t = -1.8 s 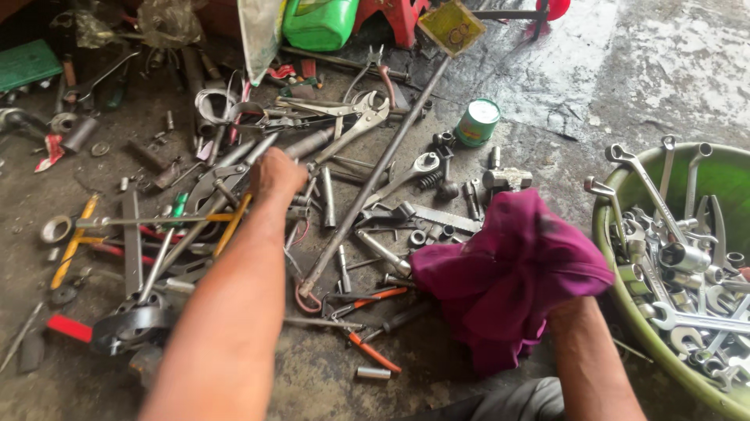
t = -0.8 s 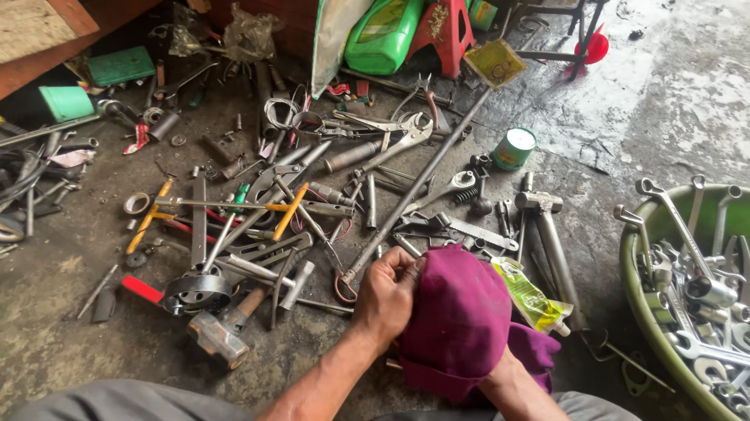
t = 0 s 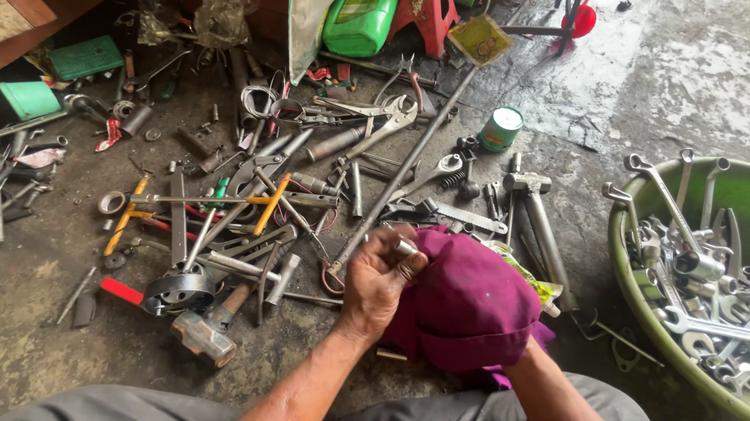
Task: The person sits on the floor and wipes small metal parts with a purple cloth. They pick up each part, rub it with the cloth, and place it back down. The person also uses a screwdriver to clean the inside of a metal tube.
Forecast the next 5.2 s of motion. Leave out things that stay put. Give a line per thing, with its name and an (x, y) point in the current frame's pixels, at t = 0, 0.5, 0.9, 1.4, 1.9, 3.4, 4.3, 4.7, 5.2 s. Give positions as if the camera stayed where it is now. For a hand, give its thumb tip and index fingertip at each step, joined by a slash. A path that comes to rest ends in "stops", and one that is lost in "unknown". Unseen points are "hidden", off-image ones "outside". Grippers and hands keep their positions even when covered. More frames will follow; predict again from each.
purple cloth: (469, 302) (483, 305) (481, 307) (474, 324) (463, 314) stops
small metal socket tube: (405, 247) (429, 267) (412, 246) (362, 235) (372, 256) hidden (380, 236) (392, 244) (409, 256)
black-handled screwdriver: (419, 311) (419, 311) (419, 311) (419, 311) hidden (440, 297) (419, 286) (444, 273) (448, 266)
left hand: (421, 259)/(413, 238) (413, 272)/(435, 258) (399, 254)/(405, 259) (346, 228)/(363, 243) (367, 237)/(376, 263) (396, 257)/(378, 289) (380, 239)/(399, 231) (373, 231)/(395, 230) (406, 260)/(419, 249)
right hand: (439, 302)/(432, 281) (458, 291)/(452, 270) (487, 262)/(484, 241) (519, 249)/(518, 227) (423, 318)/(411, 308) (434, 303)/(428, 289) (411, 298)/(398, 271) (438, 282)/(433, 255) (448, 275)/(443, 257)

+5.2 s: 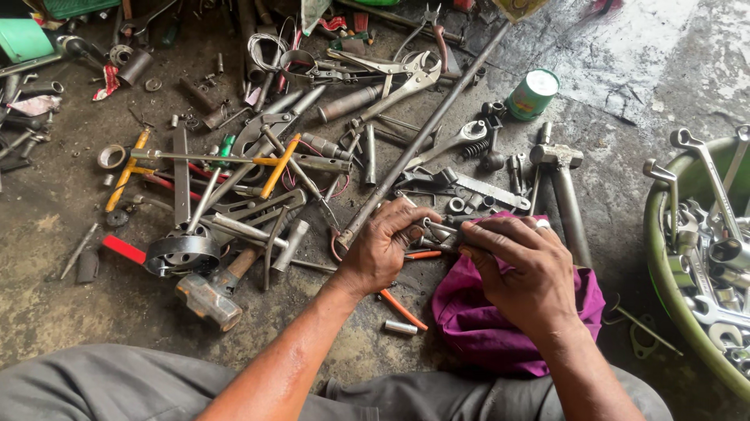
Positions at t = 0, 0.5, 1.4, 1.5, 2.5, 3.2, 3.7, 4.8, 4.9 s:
small metal socket tube: (425, 225) (421, 244) (404, 254) (402, 259) (424, 240) (437, 257) (436, 256) (416, 223) (418, 224)
black-handled screwdriver: (466, 237) (468, 259) (451, 267) (451, 267) (542, 227) (491, 255) (495, 228) (492, 258) (446, 321)
left hand: (422, 229)/(437, 218) (413, 243)/(429, 240) (413, 230)/(402, 267) (415, 229)/(404, 268) (425, 223)/(430, 244) (442, 238)/(443, 261) (441, 236)/(441, 250) (404, 213)/(427, 218) (416, 223)/(428, 222)
right hand: (469, 247)/(465, 228) (467, 263)/(460, 255) (445, 277)/(442, 253) (447, 277)/(444, 254) (568, 227)/(565, 213) (463, 265)/(489, 235) (487, 233)/(488, 220) (463, 269)/(479, 251) (428, 305)/(436, 290)

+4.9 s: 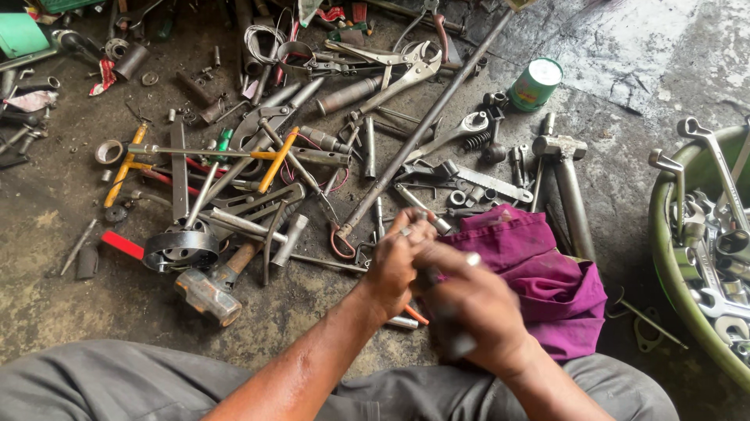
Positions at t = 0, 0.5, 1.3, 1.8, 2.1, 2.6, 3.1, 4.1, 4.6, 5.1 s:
small metal socket tube: (417, 218) (425, 222) (438, 230) (432, 228) (426, 226) (429, 226) (424, 211) (437, 225) (429, 244) (427, 233)
black-handled screwdriver: (445, 316) (479, 260) (505, 216) (494, 219) (491, 221) (487, 222) (451, 283) (527, 222) (491, 272) (500, 226)
left hand: (415, 217)/(428, 216) (405, 200)/(418, 202) (439, 234)/(453, 224) (434, 233)/(444, 223) (430, 234)/(435, 227) (429, 231)/(432, 224) (424, 221)/(432, 210) (436, 230)/(449, 218) (433, 233)/(433, 247) (425, 219)/(432, 234)
right hand: (427, 300)/(435, 285) (450, 272)/(465, 254) (482, 226)/(504, 204) (479, 226)/(498, 208) (487, 216)/(486, 210) (487, 220)/(484, 214) (456, 298)/(440, 275) (509, 228)/(525, 207) (471, 274)/(480, 252) (517, 224)/(506, 213)

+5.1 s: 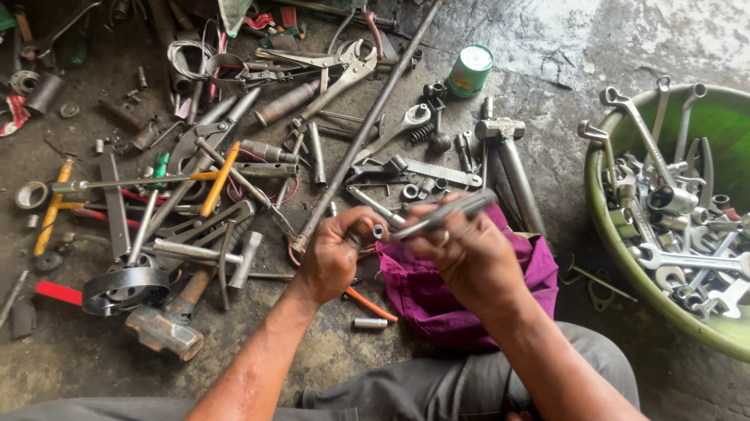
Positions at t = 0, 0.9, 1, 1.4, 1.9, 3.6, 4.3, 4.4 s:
small metal socket tube: (379, 232) (333, 184) (355, 190) (382, 225) (387, 227) (388, 228) hidden hidden
black-handled screwdriver: (445, 215) (432, 254) (422, 224) (477, 215) (439, 243) (452, 216) (448, 229) (425, 231)
left hand: (374, 218)/(384, 232) (286, 181)/(343, 172) (317, 185)/(363, 179) (374, 216)/(389, 220) (380, 217)/(394, 224) (379, 212)/(395, 224) (395, 240)/(376, 225) (395, 260)/(370, 247)
right hand: (460, 211)/(449, 202) (406, 279)/(406, 255) (426, 218)/(422, 210) (456, 224)/(477, 199) (412, 251)/(429, 226) (445, 221)/(451, 206) (470, 226)/(461, 213) (441, 245)/(436, 231)

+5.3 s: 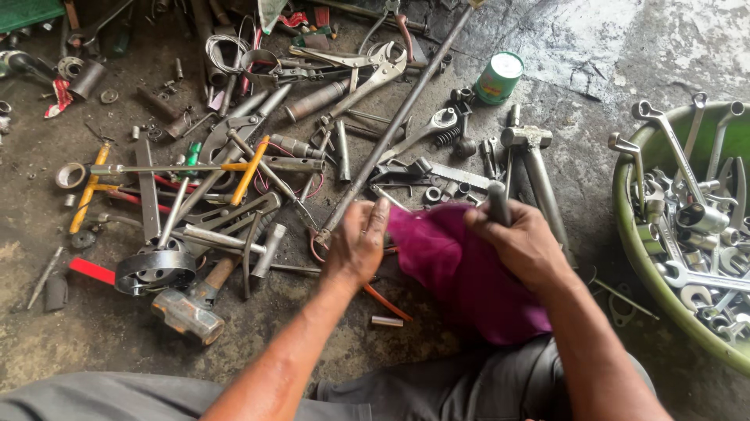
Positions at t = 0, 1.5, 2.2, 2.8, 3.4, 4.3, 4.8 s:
purple cloth: (469, 269) (470, 279) (470, 277) (477, 283) (485, 269) (479, 264) (468, 281)
small metal socket tube: hidden hidden hidden (392, 251) (398, 257) (392, 272) (389, 281)
black-handled screwdriver: (498, 206) (475, 217) (475, 229) (464, 241) (473, 274) (467, 278) (479, 226)
left hand: (378, 202)/(383, 224) (404, 245)/(416, 251) (413, 232)/(414, 254) (402, 232)/(403, 260) (403, 238)/(391, 267) (401, 250)/(394, 279) (414, 241)/(409, 247)
right hand: (470, 223)/(468, 225) (452, 232)/(454, 215) (434, 247)/(442, 237) (422, 244)/(422, 240) (422, 276)/(422, 268) (421, 295)/(420, 281) (438, 227)/(433, 229)

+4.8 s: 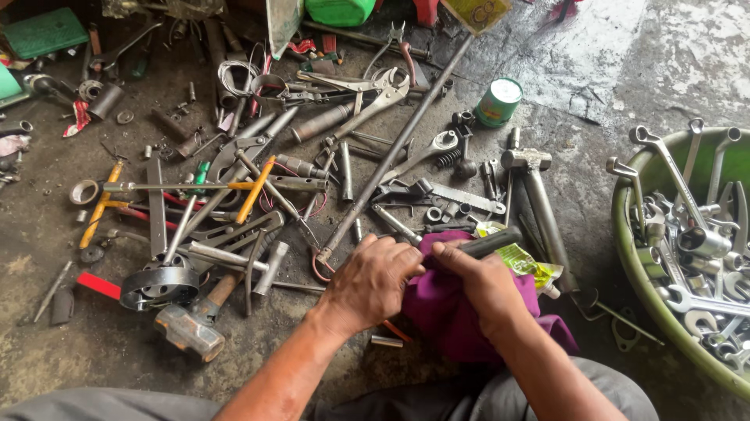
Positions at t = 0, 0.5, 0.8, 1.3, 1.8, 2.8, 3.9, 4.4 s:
purple cloth: (469, 302) (479, 291) (466, 305) (466, 295) (468, 296) (463, 309) (479, 290) (486, 286)
small metal socket tube: (391, 300) (389, 308) (398, 289) (417, 250) (420, 250) (427, 250) hidden hidden
black-handled screwdriver: (480, 247) (454, 310) (470, 258) (529, 254) (488, 286) (482, 221) (489, 221) (523, 208)
left hand: (415, 260)/(410, 266) (402, 283)/(397, 304) (413, 262)/(413, 266) (409, 238)/(425, 256) (418, 245)/(419, 252) (408, 237)/(414, 212) (388, 341)/(392, 325) (404, 326)/(406, 320)
right hand: (439, 247)/(435, 249) (419, 320)/(415, 306) (440, 248)/(429, 256) (485, 247)/(483, 237) (439, 279)/(443, 263) (463, 235)/(452, 232) (484, 246)/(494, 225) (506, 217)/(508, 227)

